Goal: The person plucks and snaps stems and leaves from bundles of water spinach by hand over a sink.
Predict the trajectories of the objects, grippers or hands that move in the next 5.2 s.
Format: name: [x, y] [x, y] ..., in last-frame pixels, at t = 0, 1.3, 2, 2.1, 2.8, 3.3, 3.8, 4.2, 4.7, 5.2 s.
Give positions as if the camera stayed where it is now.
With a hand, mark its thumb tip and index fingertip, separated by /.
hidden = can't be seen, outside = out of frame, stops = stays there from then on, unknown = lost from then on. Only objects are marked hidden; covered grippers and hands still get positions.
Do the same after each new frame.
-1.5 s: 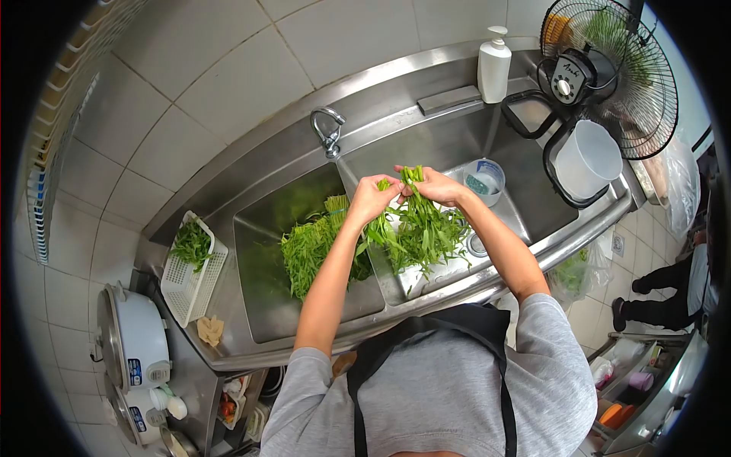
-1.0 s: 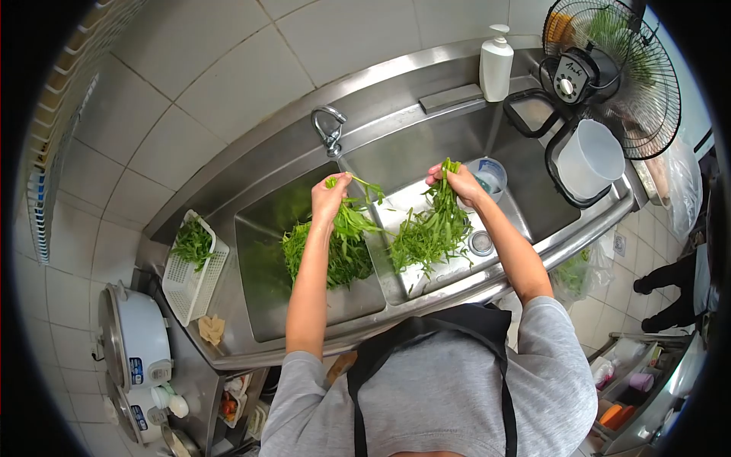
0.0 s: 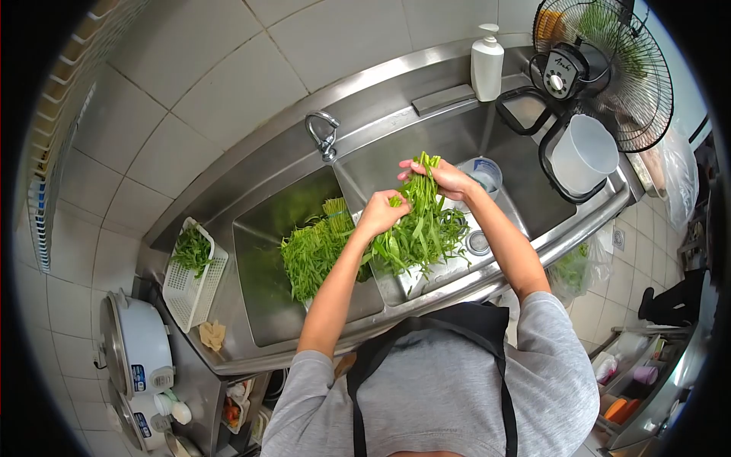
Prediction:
bunch of water spinach stalks: [424, 200] [449, 202] [418, 205] [425, 201] [430, 196] [426, 199] [426, 206] [416, 217] [413, 204] [433, 204]
small bunch of water spinach sprigs: [391, 236] [343, 214] [359, 216] [349, 224] [359, 252] [371, 239] [371, 234] [370, 233] [382, 242] [374, 244]
left hand: [410, 207]/[403, 207] [335, 168]/[334, 172] [366, 168]/[364, 172] [355, 177]/[354, 186] [393, 215]/[388, 215] [389, 203]/[392, 209] [370, 188]/[381, 197] [368, 190]/[377, 196] [383, 201]/[386, 209] [369, 207]/[371, 214]
right hand: [413, 164]/[402, 166] [444, 171]/[435, 169] [392, 182]/[400, 189] [400, 174]/[405, 182] [416, 157]/[415, 163] [413, 160]/[409, 166] [403, 175]/[407, 180] [385, 203]/[393, 205] [391, 163]/[387, 165] [416, 164]/[414, 171]

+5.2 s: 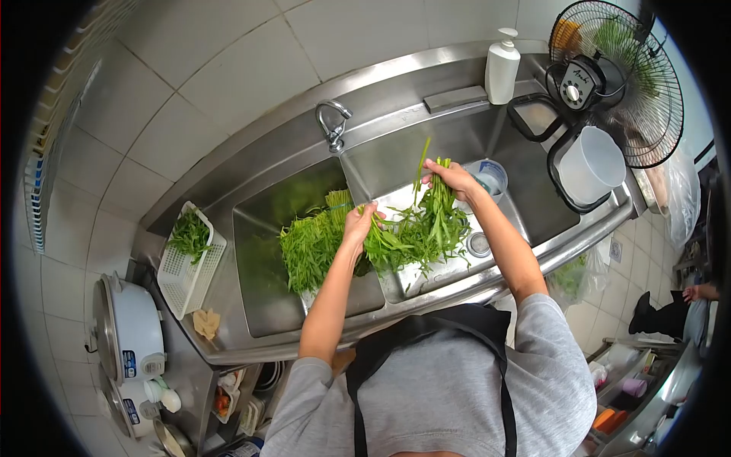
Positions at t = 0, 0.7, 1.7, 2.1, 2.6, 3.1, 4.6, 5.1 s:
bunch of water spinach stalks: [441, 203] [427, 213] stops
small bunch of water spinach sprigs: [379, 240] [399, 234] [377, 244] [377, 243] [376, 242] [376, 242] [396, 241] [388, 239]
left hand: [377, 202]/[378, 209] [415, 205]/[412, 196] [398, 199]/[405, 211] [401, 204]/[401, 211] [399, 203]/[397, 209] [396, 202]/[400, 208] [412, 213]/[411, 210] [404, 210]/[402, 209]
right hand: [427, 161]/[423, 169] [410, 171]/[403, 181] [398, 179]/[402, 186] [399, 178]/[407, 185] [398, 183]/[402, 189] [397, 182]/[400, 186] [418, 166]/[406, 173] [413, 176]/[411, 188]

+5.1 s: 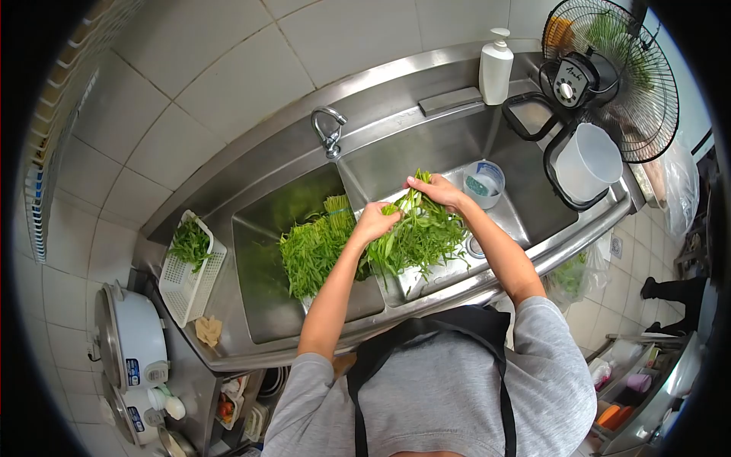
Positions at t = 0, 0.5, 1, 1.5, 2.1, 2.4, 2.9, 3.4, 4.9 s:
bunch of water spinach stalks: [427, 213] [442, 211] [435, 211] [440, 202] [451, 184] [439, 208] [440, 200] [444, 202] [435, 210]
small bunch of water spinach sprigs: [386, 243] [369, 241] [386, 243] [383, 244] [375, 246] [382, 247] [373, 240] [390, 242] [389, 242]
left hand: [401, 214]/[399, 213] [379, 202]/[375, 195] [400, 213]/[394, 208] [397, 215]/[394, 214] [391, 211]/[393, 215] [398, 215]/[403, 217] [364, 203]/[372, 209] [410, 210]/[408, 209] [404, 210]/[396, 207]
right hand: [409, 180]/[407, 191] [415, 186]/[423, 193] [409, 182]/[414, 189] [417, 165]/[418, 173] [436, 150]/[435, 158] [409, 182]/[415, 189] [418, 172]/[426, 182] [424, 175]/[432, 182] [404, 189]/[414, 193]

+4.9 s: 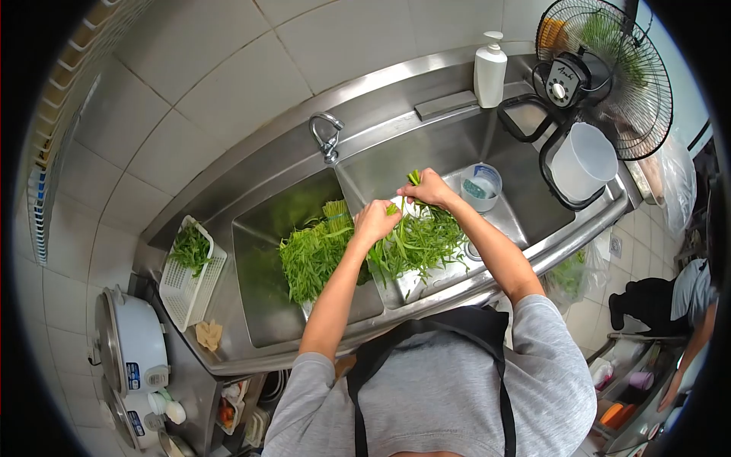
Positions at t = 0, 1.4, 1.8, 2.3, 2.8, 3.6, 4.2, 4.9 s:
small bunch of water spinach sprigs: [387, 244] [398, 247] [392, 242] [380, 247] [369, 250] [377, 249] [375, 243] [388, 242]
left hand: [401, 212]/[394, 210] [417, 217]/[410, 216] [405, 207]/[399, 209] [400, 209]/[405, 214] [384, 215]/[385, 217] [393, 217]/[398, 218] [367, 199]/[378, 210] [402, 207]/[401, 204]
right hand: [401, 192]/[411, 196] [420, 170]/[414, 176] [420, 163]/[412, 173] [404, 182]/[410, 193] [411, 186]/[419, 191] [398, 191]/[403, 191] [396, 182]/[399, 184] [414, 177]/[407, 185]

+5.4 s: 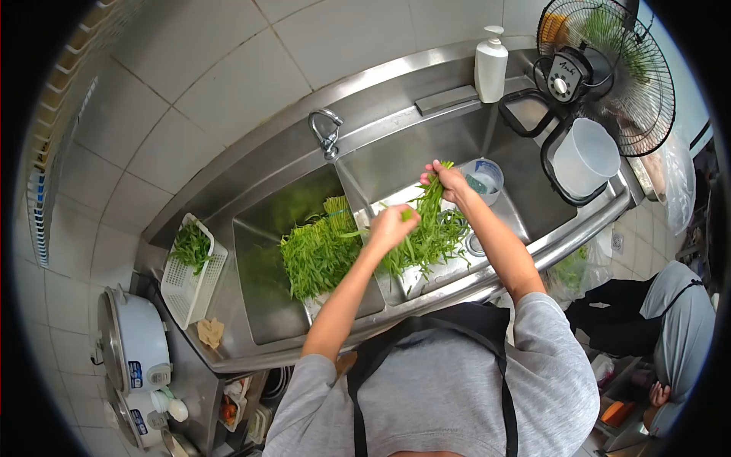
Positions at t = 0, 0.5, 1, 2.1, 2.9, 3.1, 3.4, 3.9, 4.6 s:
bunch of water spinach stalks: [432, 198] [423, 197] [434, 202] [452, 204] [466, 250] [473, 253] [475, 247] [483, 211] [426, 179]
small bunch of water spinach sprigs: [400, 248] [396, 246] [383, 247] [400, 241] [422, 262] [434, 260] [424, 254] [391, 234] [347, 246]
left hand: [418, 221]/[412, 219] [412, 220]/[408, 218] [402, 216]/[405, 217] [424, 211]/[424, 215] [445, 235]/[444, 233] [457, 233]/[456, 229] [453, 225]/[454, 226] [414, 193]/[411, 197] [369, 202]/[372, 203]
right hand: [434, 160]/[426, 169] [421, 156]/[418, 173] [409, 177]/[421, 187] [428, 173]/[437, 183] [464, 223]/[462, 228] [474, 221]/[473, 226] [480, 219]/[479, 216] [478, 175]/[473, 183] [396, 160]/[396, 164]

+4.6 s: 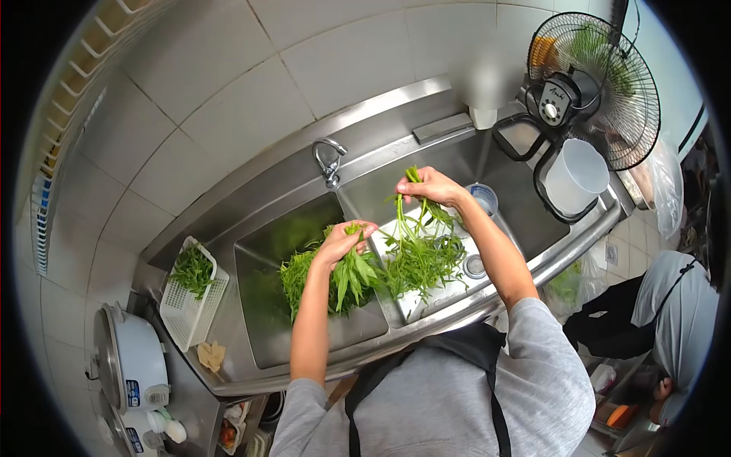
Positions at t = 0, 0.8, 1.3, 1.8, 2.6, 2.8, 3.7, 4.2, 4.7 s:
bunch of water spinach stalks: [427, 206] [462, 207] [477, 274] [441, 316] [443, 311] [440, 304] [444, 307] [447, 304] [449, 301]
small bunch of water spinach sprigs: [353, 271] [387, 258] [395, 288] [415, 317] [408, 311] [411, 306] hidden hidden hidden
left hand: [374, 229]/[376, 230] [416, 219]/[410, 221] [427, 258]/[424, 256] [447, 307]/[444, 295] [435, 298]/[433, 292] [428, 290]/[428, 278] [423, 287]/[423, 278] unknown
right hand: [399, 189]/[399, 193] [444, 170]/[442, 182] [470, 238]/[466, 237] [448, 291]/[455, 292] [449, 289]/[459, 292] [440, 286]/[452, 290] [456, 288]/[464, 292] unknown

